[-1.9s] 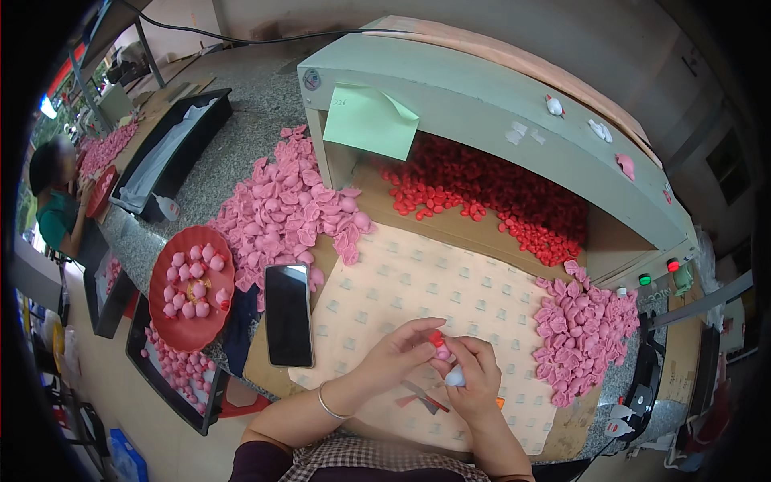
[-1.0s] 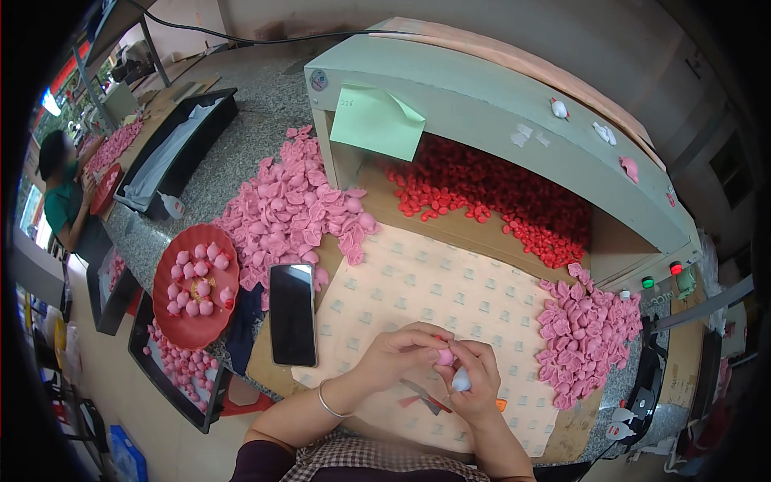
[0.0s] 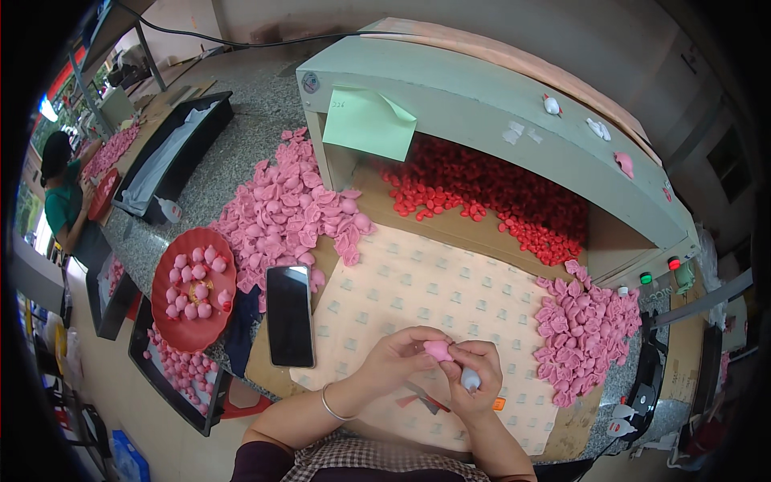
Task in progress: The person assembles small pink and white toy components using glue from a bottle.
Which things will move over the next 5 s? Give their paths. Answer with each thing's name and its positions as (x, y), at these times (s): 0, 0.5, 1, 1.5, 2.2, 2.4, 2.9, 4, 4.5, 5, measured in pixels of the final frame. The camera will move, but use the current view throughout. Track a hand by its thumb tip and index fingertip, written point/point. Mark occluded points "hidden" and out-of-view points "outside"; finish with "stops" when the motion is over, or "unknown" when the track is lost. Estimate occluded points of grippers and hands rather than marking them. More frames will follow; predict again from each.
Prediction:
pink toy with red part: (437, 349) (434, 349) (434, 349) (430, 341) (422, 330) (403, 314) (417, 321) (428, 340) (428, 345) (421, 334)
small white glue bottle: (470, 380) (472, 375) (480, 359) (491, 358) (483, 366) (472, 388) (411, 419) (482, 353) (473, 353) (449, 403)
left hand: (433, 362)/(443, 339) (431, 362)/(440, 338) (433, 363)/(440, 339) (429, 354)/(436, 332) (421, 342)/(424, 318) (402, 322)/(406, 299) (416, 335)/(422, 311) (426, 354)/(433, 331) (429, 360)/(436, 337) (421, 349)/(428, 325)
right hand: (442, 363)/(454, 352) (444, 361)/(454, 353) (452, 354)/(456, 351) (466, 349)/(466, 346) (460, 357)/(461, 352) (454, 384)/(451, 373) (418, 417)/(413, 406) (465, 351)/(469, 346) (448, 353)/(454, 349) (428, 406)/(429, 398)

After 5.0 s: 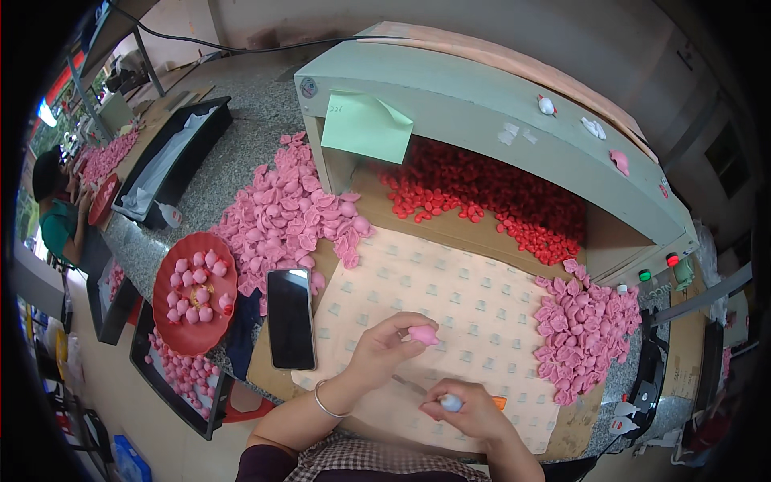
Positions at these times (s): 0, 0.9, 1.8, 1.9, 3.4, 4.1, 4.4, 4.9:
pink toy with red part: (422, 334) (432, 344) (435, 346) (434, 346) (429, 341) (262, 309) (218, 295) (218, 295)
small white glue bottle: (451, 402) (474, 364) (475, 357) (475, 355) (485, 352) (478, 354) (472, 359) (469, 360)
left hand: (422, 349)/(428, 325) (431, 358)/(438, 335) (433, 361)/(442, 337) (432, 360)/(440, 336) (432, 343)/(439, 339) (215, 295)/(202, 281) (310, 321)/(287, 297) (316, 315)/(297, 285)
right hand: (430, 406)/(431, 398) (447, 352)/(450, 349) (451, 350)/(455, 347) (450, 350)/(454, 346) (459, 348)/(464, 347) (452, 350)/(457, 349) (448, 353)/(452, 353) (444, 357)/(449, 357)

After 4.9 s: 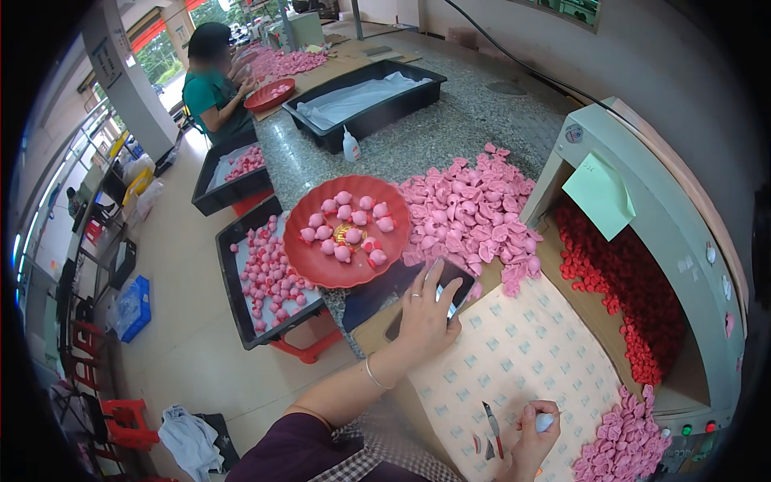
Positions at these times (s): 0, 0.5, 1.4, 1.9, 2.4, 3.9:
small white glue bottle: (545, 422) (539, 421) (608, 412) (606, 356) (638, 339) (545, 425)
left hand: (451, 316)/(455, 282) (376, 316)/(378, 298) (539, 383)/(541, 383) (529, 341)/(537, 326) (530, 331)/(534, 321) (531, 374)/(542, 356)
right hand: (529, 409)/(532, 411) (527, 405)/(530, 408) (601, 396)/(603, 393) (595, 347)/(597, 345) (633, 336)/(641, 331) (557, 416)/(561, 404)

